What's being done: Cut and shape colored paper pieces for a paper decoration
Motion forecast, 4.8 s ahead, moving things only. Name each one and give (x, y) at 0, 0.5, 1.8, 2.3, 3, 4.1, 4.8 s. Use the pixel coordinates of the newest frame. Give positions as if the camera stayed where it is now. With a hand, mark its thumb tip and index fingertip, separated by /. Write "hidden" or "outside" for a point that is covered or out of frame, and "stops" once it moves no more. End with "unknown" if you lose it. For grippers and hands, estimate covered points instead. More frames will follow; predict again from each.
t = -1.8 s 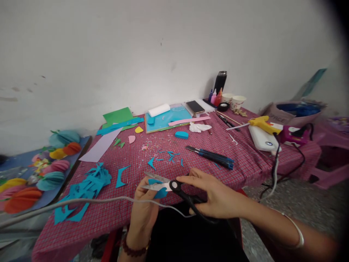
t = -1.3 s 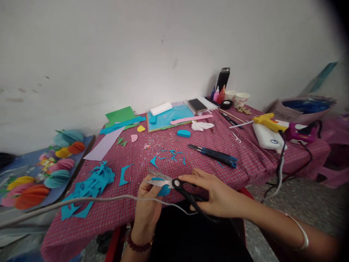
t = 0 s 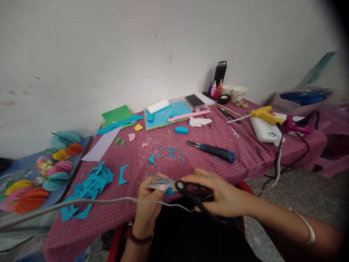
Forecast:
black-handled scissors: (188, 191) (190, 192) (194, 192) (193, 192) (178, 161) (181, 160) (181, 160)
stack of pink and blue paper semicircles: (166, 189) (168, 190) (177, 194) (177, 194) hidden (154, 175) (151, 168)
lilac paper semicircles: hidden hidden hidden hidden (159, 179) (148, 164) (144, 168)
left hand: (166, 185)/(164, 185) (170, 188)/(167, 188) (177, 190)/(177, 189) (177, 190)/(176, 191) (154, 185)/(161, 186) (145, 174)/(148, 164) (145, 170)/(153, 179)
right hand: (197, 208)/(181, 181) (202, 203)/(182, 182) (205, 208)/(188, 183) (203, 208)/(186, 184) (188, 165)/(181, 161) (161, 175)/(164, 174) (156, 154)/(159, 166)

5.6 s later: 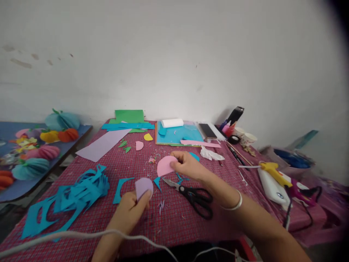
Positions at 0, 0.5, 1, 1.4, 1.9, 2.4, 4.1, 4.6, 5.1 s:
stack of pink and blue paper semicircles: (166, 165) (157, 163) (161, 167) (166, 162) (149, 179) (141, 182) (186, 129) stops
lilac paper semicircles: (144, 188) (153, 186) stops
left hand: (151, 192)/(146, 209) (157, 159)/(156, 164) (164, 165)/(166, 162) (170, 160)/(171, 166) (151, 181)/(154, 182) (133, 185)/(139, 185) (190, 130)/(185, 127) (190, 130)/(189, 132) (186, 140)/(188, 137)
right hand: (171, 166)/(173, 167) (165, 161)/(164, 161) (171, 161)/(175, 163) (172, 162)/(176, 163) (155, 183)/(162, 190) (146, 182)/(140, 183) unknown

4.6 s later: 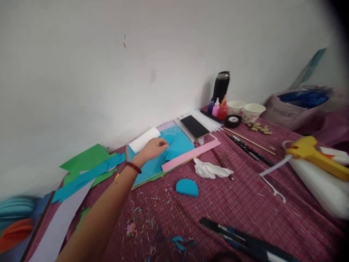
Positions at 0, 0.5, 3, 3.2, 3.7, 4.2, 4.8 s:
yellow paper semicircle: (117, 177) (117, 177) (117, 177) (121, 183) (108, 208) (119, 238) outside
small pink paper semicircle: (107, 210) (107, 210) (107, 210) (107, 210) (107, 210) (119, 244) outside
left hand: (168, 146)/(169, 147) (170, 159)/(172, 151) unknown

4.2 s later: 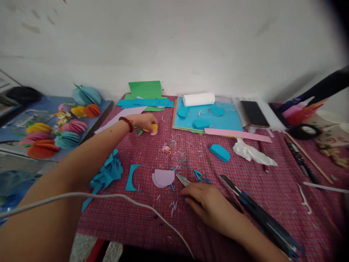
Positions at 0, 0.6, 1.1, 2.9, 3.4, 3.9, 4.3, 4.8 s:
lilac paper semicircles: (163, 178) (163, 178) (167, 191) hidden hidden hidden hidden hidden
yellow paper semicircle: (156, 147) (161, 178) hidden (231, 108) (226, 107) (221, 106) stops
small pink paper semicircle: (157, 149) (163, 185) hidden hidden hidden hidden hidden hidden
right hand: (188, 198)/(181, 199) (186, 198)/(181, 198) (187, 196)/(179, 191) (234, 104)/(233, 104) unknown

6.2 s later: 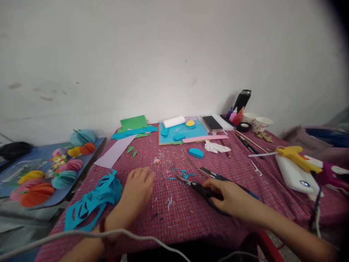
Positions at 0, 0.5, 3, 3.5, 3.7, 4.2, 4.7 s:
black-handled scissors: (200, 190) (202, 195) hidden hidden hidden (185, 176) (180, 173)
long lilac paper sheet: (114, 153) (114, 153) (114, 153) (120, 143) (111, 151) (116, 156) (114, 153)
left hand: (151, 186)/(156, 178) outside/(210, 252) (132, 142)/(133, 141) (116, 147)/(119, 138) (116, 143)/(119, 137) (129, 145)/(130, 147) (130, 144)/(131, 140)
right hand: (211, 198)/(202, 191) (195, 204)/(195, 196) unknown

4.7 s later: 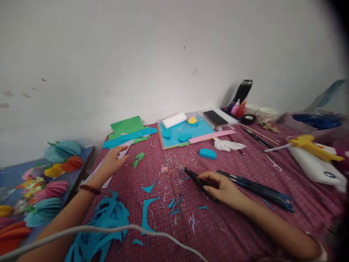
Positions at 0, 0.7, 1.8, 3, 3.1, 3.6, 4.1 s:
black-handled scissors: (197, 180) (227, 205) (214, 202) (235, 202) stops
C-shaped blue paper offcut: (146, 215) (146, 215) (159, 193) (173, 175) (168, 178) (166, 179) (173, 180)
left hand: (130, 154)/(130, 148) (141, 215)/(139, 196) (162, 208)/(159, 213) (170, 184)/(167, 185) (166, 180)/(168, 183) (170, 180)/(167, 182) (175, 182)/(171, 182)
right hand: (202, 186)/(197, 181) (251, 213)/(233, 209) (227, 211)/(216, 207) (177, 180)/(177, 182) (177, 180)/(177, 182) (180, 178)/(173, 179) (179, 177)/(175, 179)

